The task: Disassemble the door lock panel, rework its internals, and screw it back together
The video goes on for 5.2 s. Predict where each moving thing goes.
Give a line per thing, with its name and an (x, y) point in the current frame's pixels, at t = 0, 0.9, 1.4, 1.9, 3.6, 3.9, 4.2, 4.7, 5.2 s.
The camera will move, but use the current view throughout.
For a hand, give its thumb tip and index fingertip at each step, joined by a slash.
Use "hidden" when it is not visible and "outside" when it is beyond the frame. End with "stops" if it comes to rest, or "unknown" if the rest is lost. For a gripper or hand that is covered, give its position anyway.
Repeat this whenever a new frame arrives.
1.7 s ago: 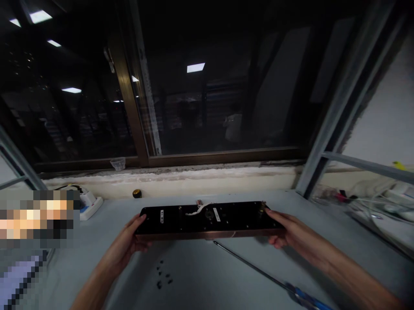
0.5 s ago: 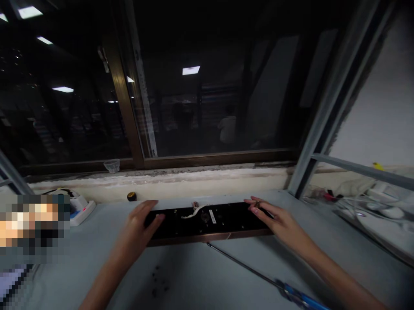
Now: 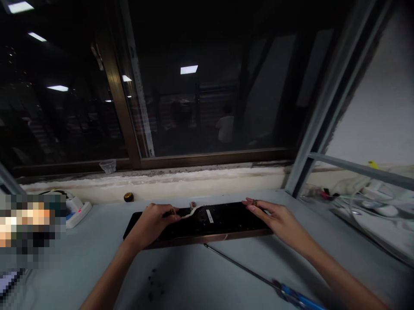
blue-handled screwdriver: (273, 284) (273, 284) hidden hidden hidden (246, 158) (236, 160) (233, 162) (234, 162)
left hand: (179, 216)/(183, 216) (179, 222)/(179, 215) (186, 239)/(181, 212) (224, 211)/(219, 199) (219, 205)/(221, 210) (219, 205)/(221, 211) (230, 196)/(237, 197) (231, 198)/(234, 196) (223, 205)/(229, 201)
right hand: (247, 207)/(245, 213) (268, 223)/(261, 208) unknown

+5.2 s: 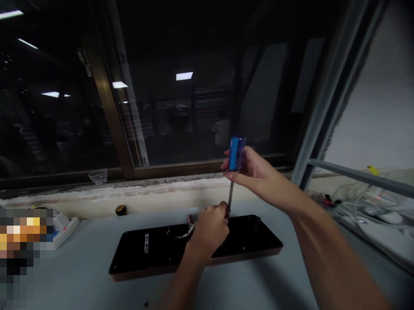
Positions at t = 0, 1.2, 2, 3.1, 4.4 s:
blue-handled screwdriver: (233, 177) (237, 174) (234, 173) (265, 158) hidden
left hand: (223, 220)/(229, 215) (218, 222)/(232, 212) (218, 220)/(232, 214) (218, 201)/(223, 198) (116, 247)/(115, 237)
right hand: (226, 173)/(225, 160) (230, 179)/(227, 165) (225, 177)/(225, 168) (251, 162)/(254, 156) unknown

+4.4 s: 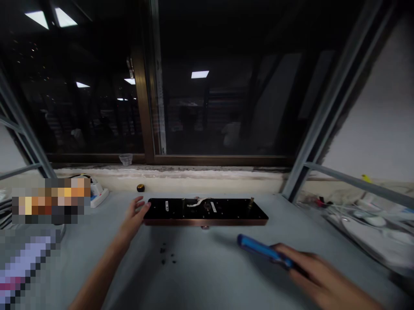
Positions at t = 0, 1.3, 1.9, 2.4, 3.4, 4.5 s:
copper door lock housing with handle: (206, 221) (207, 197) (209, 197) (210, 201) stops
black lock back plate: (206, 209) (206, 208) (207, 211) (206, 212) (203, 213) (201, 219)
white cable: (198, 203) (202, 198) (211, 201) (213, 206) stops
left hand: (148, 203)/(145, 199) (159, 199)/(156, 194) (162, 211)/(165, 203) (183, 214)/(186, 214) (186, 214)/(187, 218) (188, 223)/(190, 223)

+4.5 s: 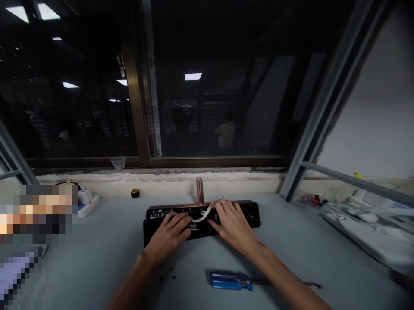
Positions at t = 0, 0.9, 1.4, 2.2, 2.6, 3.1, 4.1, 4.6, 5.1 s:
black lock back plate: (202, 226) (202, 230) (206, 229) (214, 236) (216, 243) (212, 244) (215, 247) stops
brass metal mechanism plate: hidden hidden hidden hidden hidden hidden hidden (196, 207) (221, 265)
left hand: (188, 232)/(189, 232) (184, 239)/(187, 236) (203, 214)/(205, 219) (205, 220)/(206, 223) (206, 220)/(207, 223) (207, 224)/(209, 225) (211, 229)/(214, 233) (197, 209)/(198, 210) (219, 262)/(216, 263)
right hand: (213, 218)/(212, 211) (213, 223)/(212, 220) (214, 224)/(214, 224) (220, 232)/(217, 227) (219, 236)/(217, 227) (218, 238)/(214, 229) (220, 244)/(214, 232) (222, 242)/(216, 231) (220, 242)/(211, 232)

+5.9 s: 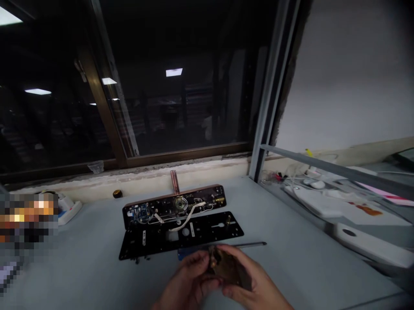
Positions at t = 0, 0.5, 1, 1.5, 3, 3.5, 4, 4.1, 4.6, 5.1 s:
copper door lock housing with handle: (177, 206) (177, 206) (177, 206) (176, 206) (174, 194) stops
black lock back plate: (182, 235) (182, 235) (182, 235) (182, 235) (179, 218) (178, 214) (182, 218) (181, 219) (176, 212) (186, 207)
white cable: (189, 216) (189, 216) (189, 216) (189, 216) (186, 204) (182, 204) (174, 203) stops
brass metal mechanism plate: (230, 268) (255, 271) (246, 260) stops
round metal lock hub: hidden (235, 257) (230, 259) (226, 260) stops
left hand: (208, 257)/(211, 257) (230, 272)/(240, 273) (232, 262)/(232, 257) (118, 208)/(123, 203) (126, 194)/(132, 197) (126, 195)/(133, 197) unknown
right hand: (222, 287)/(215, 247) (252, 286)/(239, 261) (250, 255)/(243, 248) (223, 189)/(217, 190) (214, 178)/(215, 187) (212, 181)/(215, 188) (226, 203)/(226, 202) (222, 207)/(227, 214) (221, 194)/(224, 198) (240, 209)/(241, 205)

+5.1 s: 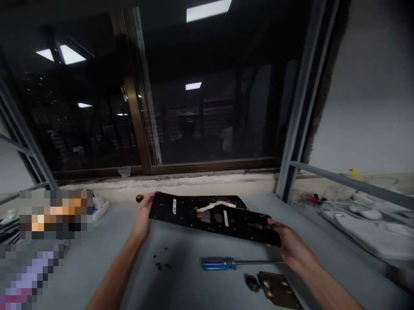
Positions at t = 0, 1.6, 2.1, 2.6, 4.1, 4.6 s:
copper door lock housing with handle: (217, 199) (217, 199) (217, 199) (217, 199) (199, 216) (200, 217)
black lock back plate: (210, 218) outside outside (211, 305) stops
white cable: (217, 204) (217, 204) (217, 204) (217, 204) (217, 204) (206, 227)
left hand: (157, 197)/(158, 191) (132, 294)/(138, 289) (135, 308)/(145, 290) (132, 217)/(131, 211) (154, 216)/(156, 213) (174, 249)/(174, 251)

